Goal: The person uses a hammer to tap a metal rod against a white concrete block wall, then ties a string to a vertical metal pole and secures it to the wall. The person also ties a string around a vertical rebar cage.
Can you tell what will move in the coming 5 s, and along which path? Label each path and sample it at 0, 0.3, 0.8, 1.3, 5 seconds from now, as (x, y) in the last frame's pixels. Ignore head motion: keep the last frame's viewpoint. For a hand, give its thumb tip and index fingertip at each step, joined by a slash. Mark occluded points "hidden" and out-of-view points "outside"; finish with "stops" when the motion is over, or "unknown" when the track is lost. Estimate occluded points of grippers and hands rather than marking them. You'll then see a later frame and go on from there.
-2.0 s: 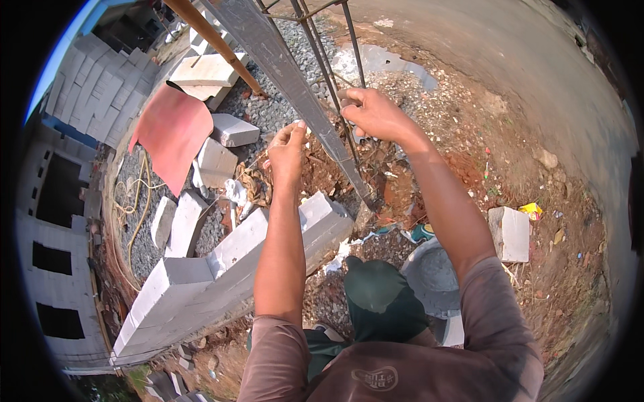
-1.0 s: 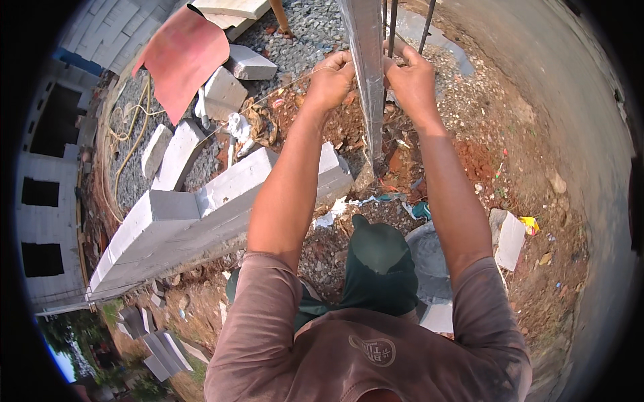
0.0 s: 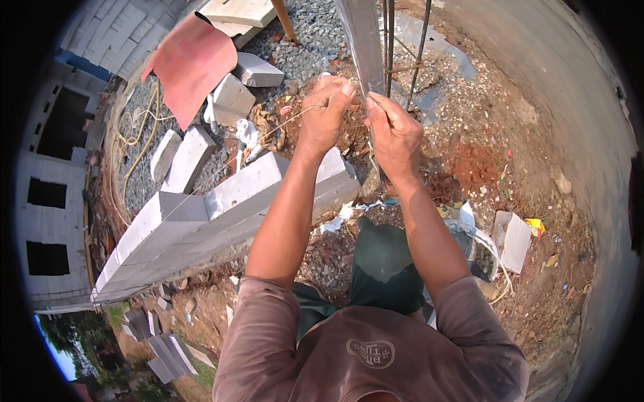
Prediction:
thin pale string: (287, 122) (286, 122) (282, 87) (290, 84) hidden
left hand: (346, 89)/(351, 101) (317, 73)/(345, 98) (323, 58)/(345, 67) (437, 77)/(445, 76) (108, 214)/(134, 200)
right hand: (374, 108)/(375, 95) (540, 120)/(526, 104) (603, 162)/(597, 148) (531, 208)/(520, 211) unknown

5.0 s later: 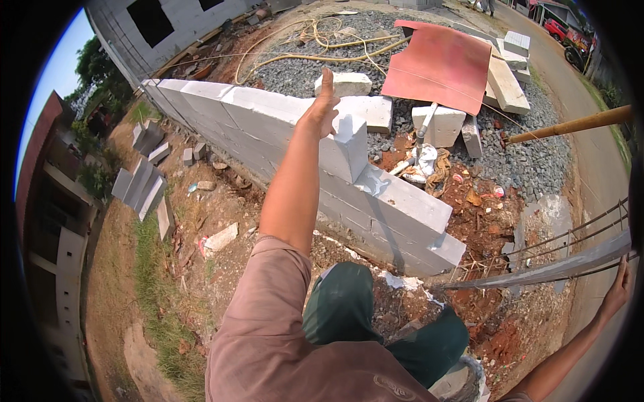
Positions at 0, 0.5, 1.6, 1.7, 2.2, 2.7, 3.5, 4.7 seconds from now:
thin pale string: hidden (455, 96) (559, 182) (567, 190) (574, 197) (575, 198) (563, 185) (559, 184)

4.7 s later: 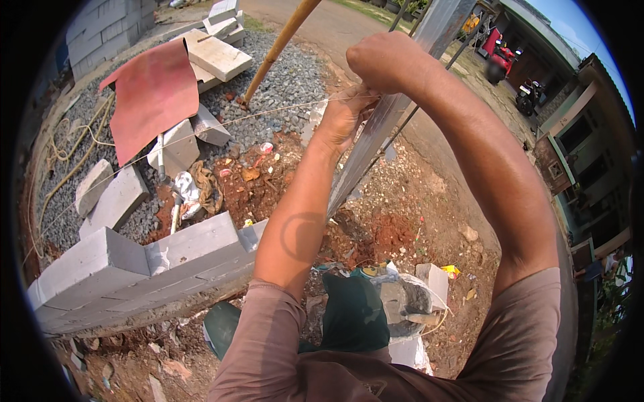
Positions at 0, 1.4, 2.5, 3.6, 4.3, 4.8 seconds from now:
thin pale string: (282, 108) (291, 111) (294, 122) (337, 95) (327, 93) (328, 95)
left hand: (374, 92)/(380, 88) (340, 74)/(344, 80) (359, 68)/(355, 75) (390, 169)/(385, 153) (382, 157)/(381, 158) (377, 154)/(373, 153)

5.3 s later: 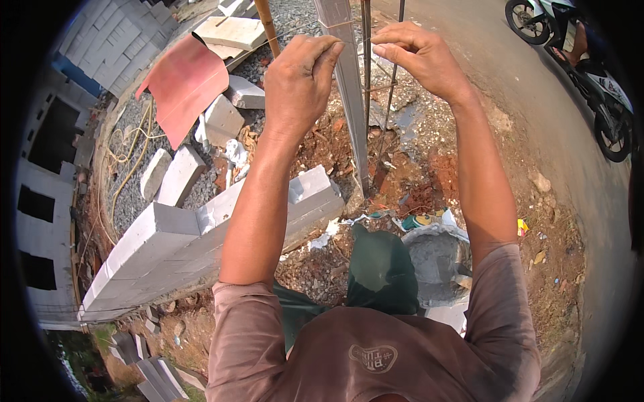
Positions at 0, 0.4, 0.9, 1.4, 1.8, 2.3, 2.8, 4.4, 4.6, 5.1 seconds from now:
thin pale string: (337, 25) (333, 30) (333, 32) (340, 29) (345, 28) (334, 31) (328, 32) (274, 46) (273, 48) (270, 48)
left hand: (338, 50)/(335, 44) (326, 45)/(323, 41) (324, 39)/(321, 37) (326, 31)/(321, 25) (331, 17)/(325, 13) (319, 21)/(312, 16) (312, 46)/(306, 41) (309, 41)/(315, 37) (303, 44)/(311, 41) (305, 42)/(310, 40)
right hand: (378, 52)/(374, 42) (363, 43)/(363, 41) (363, 44)/(361, 39) (372, 32)/(369, 29) (367, 23)/(367, 25) (366, 30)/(368, 30) (346, 46)/(352, 33) (345, 38)/(357, 23) (341, 39)/(355, 20) (339, 40)/(355, 16)

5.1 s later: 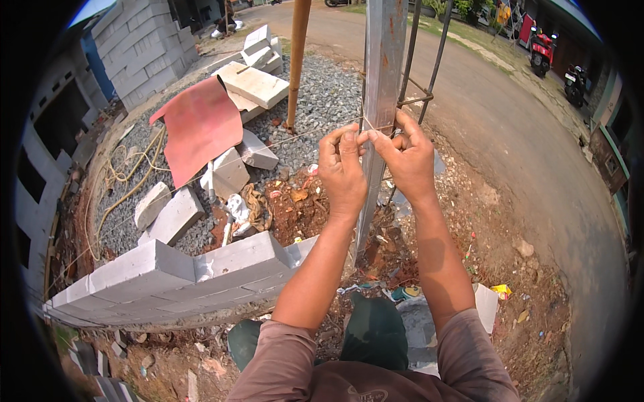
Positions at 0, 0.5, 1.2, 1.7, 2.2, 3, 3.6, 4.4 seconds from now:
thin pale string: (314, 130) (316, 128) (311, 133) (304, 135) (309, 132) (311, 135) (203, 174) (132, 218)
left hand: (348, 133)/(351, 130) (354, 123)/(361, 120) (356, 122)/(368, 122) (354, 129)/(368, 131) (360, 122)/(374, 125) (353, 128)/(370, 123) (299, 131)/(313, 127) (169, 208)/(185, 178)
right hand: (376, 136)/(390, 113) (374, 136)/(387, 112) (375, 133)/(386, 113) (378, 134)/(388, 113) (376, 135)/(385, 114) (380, 136)/(391, 115) (333, 254)/(333, 242) (307, 262)/(305, 257)

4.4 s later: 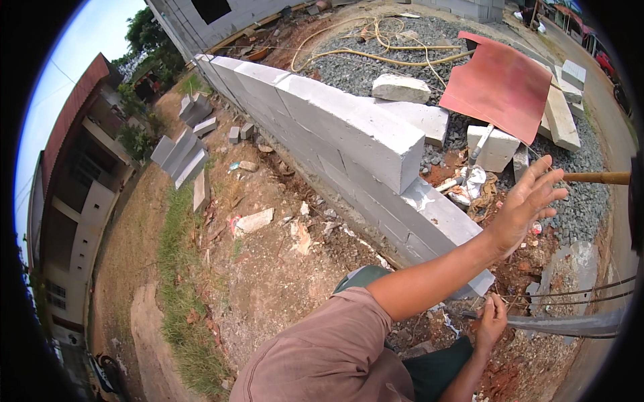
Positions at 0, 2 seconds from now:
left hand: (546, 183)/(551, 165) (162, 326)/(169, 333)
right hand: (491, 300)/(492, 294) (340, 176)/(351, 179)

